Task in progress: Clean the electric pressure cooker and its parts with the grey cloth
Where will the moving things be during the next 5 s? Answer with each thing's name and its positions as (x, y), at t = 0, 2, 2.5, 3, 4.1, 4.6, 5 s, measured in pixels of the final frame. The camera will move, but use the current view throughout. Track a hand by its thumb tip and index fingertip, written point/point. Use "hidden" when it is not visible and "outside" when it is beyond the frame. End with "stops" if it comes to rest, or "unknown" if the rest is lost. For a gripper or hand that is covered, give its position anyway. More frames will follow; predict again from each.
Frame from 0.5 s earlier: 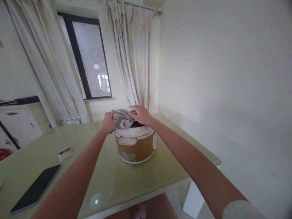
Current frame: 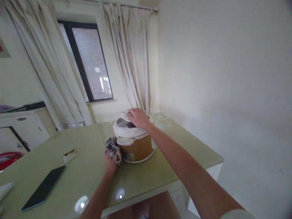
gold and white pressure cooker body: (136, 146) (136, 139) (132, 131) (129, 127) (128, 125) stops
round pressure cooker lid: (133, 125) (157, 107) (173, 131) hidden (153, 153) (153, 153) (157, 151)
grey patterned cloth: hidden (95, 159) (95, 159) (95, 159) (119, 144) (148, 137) (150, 145)
right hand: (127, 114)/(127, 111) (153, 95)/(160, 98) (175, 121)/(163, 124) unknown

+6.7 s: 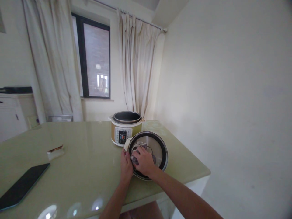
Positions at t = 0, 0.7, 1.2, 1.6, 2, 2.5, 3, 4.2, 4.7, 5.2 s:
grey patterned cloth: (141, 156) (142, 145) (146, 160) (144, 156) (146, 143) (152, 150) (137, 147) (146, 144) (146, 150) (142, 150)
left hand: (127, 151)/(126, 146) (128, 152)/(125, 147) (127, 150)/(125, 146) (126, 150)/(124, 146) (128, 151)/(125, 146) (127, 150)/(125, 145) (126, 151)/(123, 146) (128, 156)/(121, 152) (124, 156)/(118, 156) (124, 154)/(120, 151)
right hand: (132, 162)/(133, 156) (138, 145)/(137, 139) (142, 172)/(140, 165) (139, 167)/(139, 160) (141, 142)/(142, 137) (149, 151)/(150, 147) (132, 151)/(133, 147) (145, 147)/(145, 145) (142, 159)/(142, 154) (138, 156)/(139, 151)

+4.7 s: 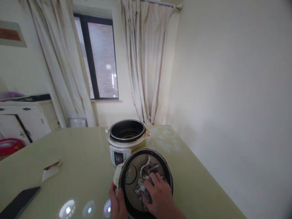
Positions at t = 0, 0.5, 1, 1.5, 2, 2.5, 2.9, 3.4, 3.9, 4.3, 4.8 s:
round pressure cooker lid: (146, 184) (146, 184) (146, 183) (148, 183) (149, 181) (149, 180) (149, 180) (150, 181) (151, 179) (151, 182) (149, 185)
grey patterned cloth: (149, 180) (142, 182) (147, 162) (141, 182) (144, 168) (144, 186) (151, 185) (158, 185) (149, 170) (154, 193) (153, 170)
left hand: (118, 189)/(114, 181) (118, 186)/(117, 176) (122, 186)/(119, 175) (123, 182)/(121, 171) (125, 183)/(121, 171) (124, 183)/(120, 171) (159, 210)/(160, 183) (168, 196)/(166, 178) (151, 177)/(154, 166) (159, 213)/(161, 192) (163, 178)/(161, 165)
right hand: (143, 195)/(144, 184) (137, 191)/(138, 182) (142, 165)/(143, 154) (135, 193)/(136, 183) (134, 172)/(136, 163) (133, 204)/(137, 173) (170, 178)/(166, 177) (172, 182)/(167, 182) (170, 183)/(168, 182) (173, 185)/(169, 189) (170, 186)/(166, 182)

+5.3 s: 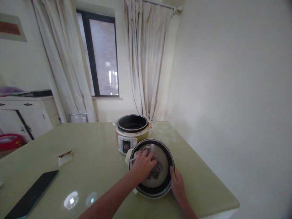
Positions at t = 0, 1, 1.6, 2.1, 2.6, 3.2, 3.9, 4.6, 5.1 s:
grey patterned cloth: (148, 164) (152, 156) (147, 170) (157, 168) (148, 167) (156, 171) (157, 162) (152, 170) (147, 169)
left hand: (151, 170)/(154, 162) (157, 158)/(157, 150) (148, 174)/(153, 166) (167, 174)/(168, 165) (146, 169)/(153, 161) (163, 184)/(165, 173) (164, 165)/(165, 157) (134, 162)/(130, 154) unknown
right hand: (170, 166)/(167, 165) (170, 166)/(166, 163) (170, 166)/(166, 164) (173, 166)/(166, 166) (170, 165)/(169, 160) (173, 166)/(168, 163) (171, 166)/(170, 158) (167, 169)/(168, 158) (143, 169)/(139, 162)

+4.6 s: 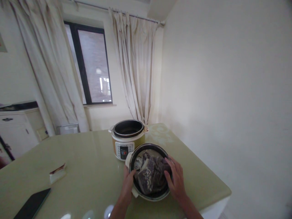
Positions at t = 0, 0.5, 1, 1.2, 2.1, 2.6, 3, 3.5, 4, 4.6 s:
grey patterned cloth: (151, 172) (146, 172) (160, 167) (152, 182) (144, 161) (157, 173) (142, 167) (143, 182) (148, 182) (140, 159)
right hand: (165, 169)/(165, 158) (142, 173)/(137, 166) (162, 175)/(162, 166) (149, 194)/(150, 183) (139, 160)/(139, 151) (156, 176)/(155, 166) (137, 165)/(138, 156) (139, 184)/(137, 174) (146, 184)/(144, 174) (136, 156)/(133, 153)

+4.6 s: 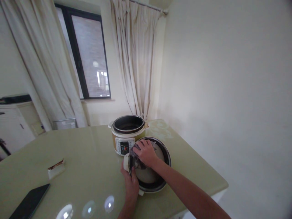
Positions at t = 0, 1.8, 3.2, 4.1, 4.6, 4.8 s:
grey patterned cloth: (141, 154) (145, 168) (157, 178) (144, 158) (160, 165) (158, 179)
left hand: (132, 166)/(123, 160) (127, 168)/(124, 160) stops
right hand: (137, 151)/(134, 149) (137, 182)/(136, 171) (142, 190)/(140, 178) (137, 156)/(134, 149) (161, 155)/(158, 151) (157, 182)/(158, 165)

